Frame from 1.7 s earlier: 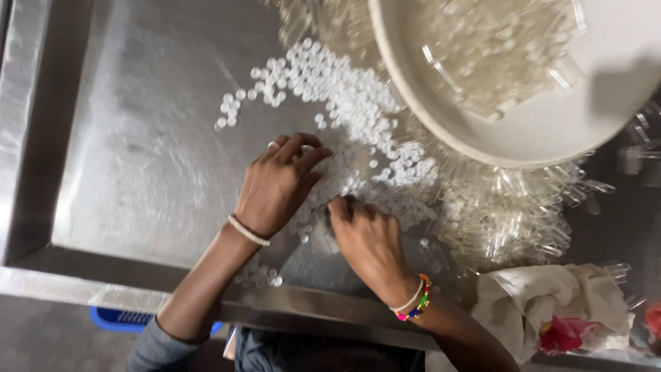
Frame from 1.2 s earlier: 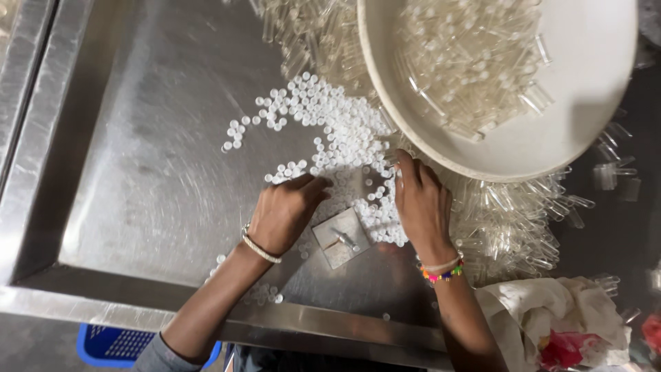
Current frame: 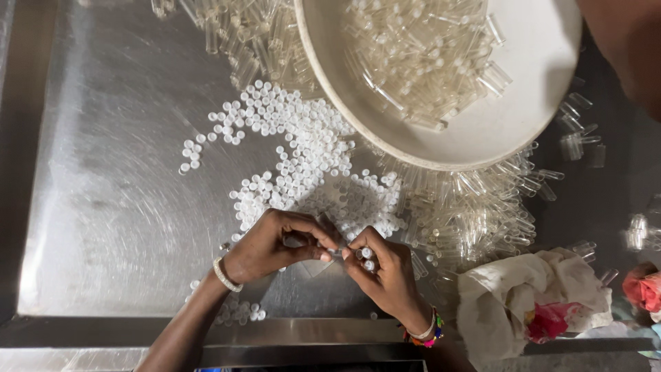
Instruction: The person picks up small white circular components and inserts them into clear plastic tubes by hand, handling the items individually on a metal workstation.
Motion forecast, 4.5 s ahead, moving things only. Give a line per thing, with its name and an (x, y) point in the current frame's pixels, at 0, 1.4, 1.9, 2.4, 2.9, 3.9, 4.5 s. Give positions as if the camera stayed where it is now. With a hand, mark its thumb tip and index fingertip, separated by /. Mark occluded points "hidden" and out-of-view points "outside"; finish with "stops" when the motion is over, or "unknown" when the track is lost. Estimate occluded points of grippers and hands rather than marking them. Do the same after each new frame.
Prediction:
bunch of clear tubes with white caps: (368, 259) hidden hidden hidden hidden (350, 242) (348, 231)
left hand: (323, 257)/(336, 245) (299, 220)/(308, 205) (295, 217)/(307, 199) (290, 217)/(306, 200) (294, 218)/(305, 200) (281, 203)/(293, 185) (289, 203)/(292, 191)
right hand: (345, 257)/(354, 254) (316, 242)/(314, 223) (306, 245)/(309, 227) (300, 239)/(306, 227) (298, 238)/(301, 226) (320, 234)/(333, 237) (331, 224)/(336, 217)

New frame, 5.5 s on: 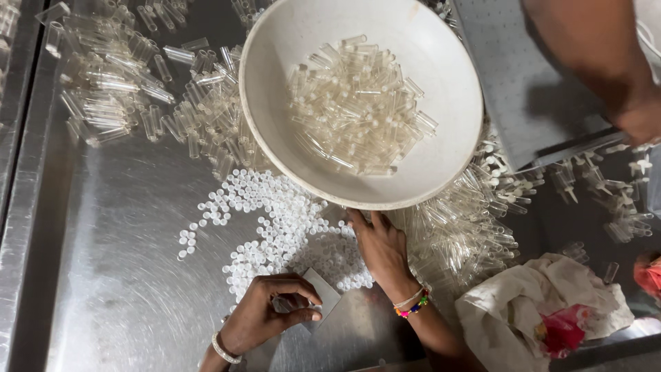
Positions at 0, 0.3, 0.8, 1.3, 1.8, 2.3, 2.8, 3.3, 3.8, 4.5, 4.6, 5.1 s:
bunch of clear tubes with white caps: hidden hidden (353, 316) (354, 316) (353, 299) (349, 301) (321, 313) (338, 315) hidden hidden hidden (364, 310)
left hand: (316, 318)/(319, 305) (309, 304)/(315, 294) (317, 319)/(321, 308) (315, 311)/(317, 299) (317, 311)/(317, 299) (319, 319)/(317, 306) (304, 307)/(308, 296) (281, 273)/(283, 267) (313, 308)/(317, 297) (323, 306)/(325, 285) (317, 291)/(322, 274) (305, 274)/(310, 262)
right hand: (364, 233)/(355, 206) (361, 238)/(355, 208) (334, 312)/(331, 306) (329, 315)/(335, 305) (330, 295)/(340, 275) (327, 305)/(331, 288) (323, 312)/(319, 297) (314, 314)/(329, 306) (329, 228)/(309, 215) (345, 313)/(334, 289) (343, 312)/(339, 295) (335, 304)/(346, 303)

